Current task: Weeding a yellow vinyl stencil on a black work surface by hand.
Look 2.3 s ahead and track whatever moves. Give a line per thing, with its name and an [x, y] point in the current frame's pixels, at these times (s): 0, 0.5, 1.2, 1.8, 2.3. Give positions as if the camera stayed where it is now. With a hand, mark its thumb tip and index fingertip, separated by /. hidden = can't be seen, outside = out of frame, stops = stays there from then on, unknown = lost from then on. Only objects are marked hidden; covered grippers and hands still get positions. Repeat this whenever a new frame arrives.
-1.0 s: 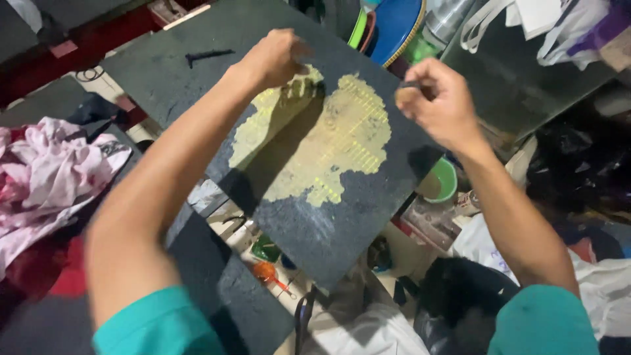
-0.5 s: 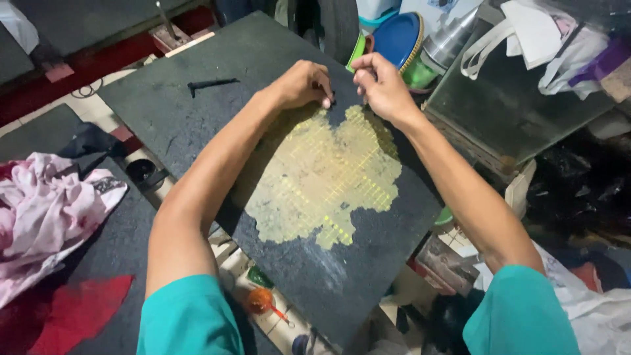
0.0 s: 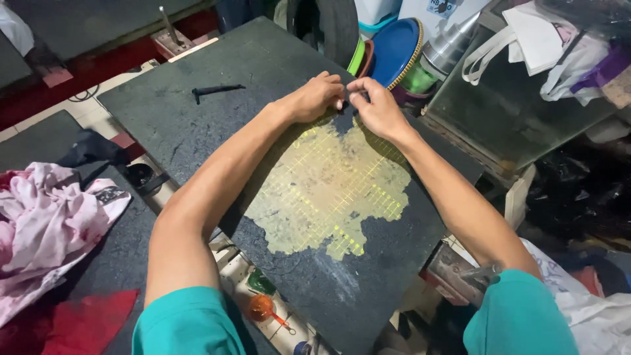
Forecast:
black peeled vinyl scrap: [346, 100] [319, 88] hidden hidden [335, 92]
left hand: [344, 105]/[337, 104] [322, 48]/[326, 62] [334, 107]/[335, 97] [338, 96]/[331, 95] [334, 76]/[340, 82]
right hand: [351, 96]/[347, 89] [324, 111]/[337, 117] [340, 100]/[344, 108] [331, 111]/[338, 106] [336, 101]/[343, 107]

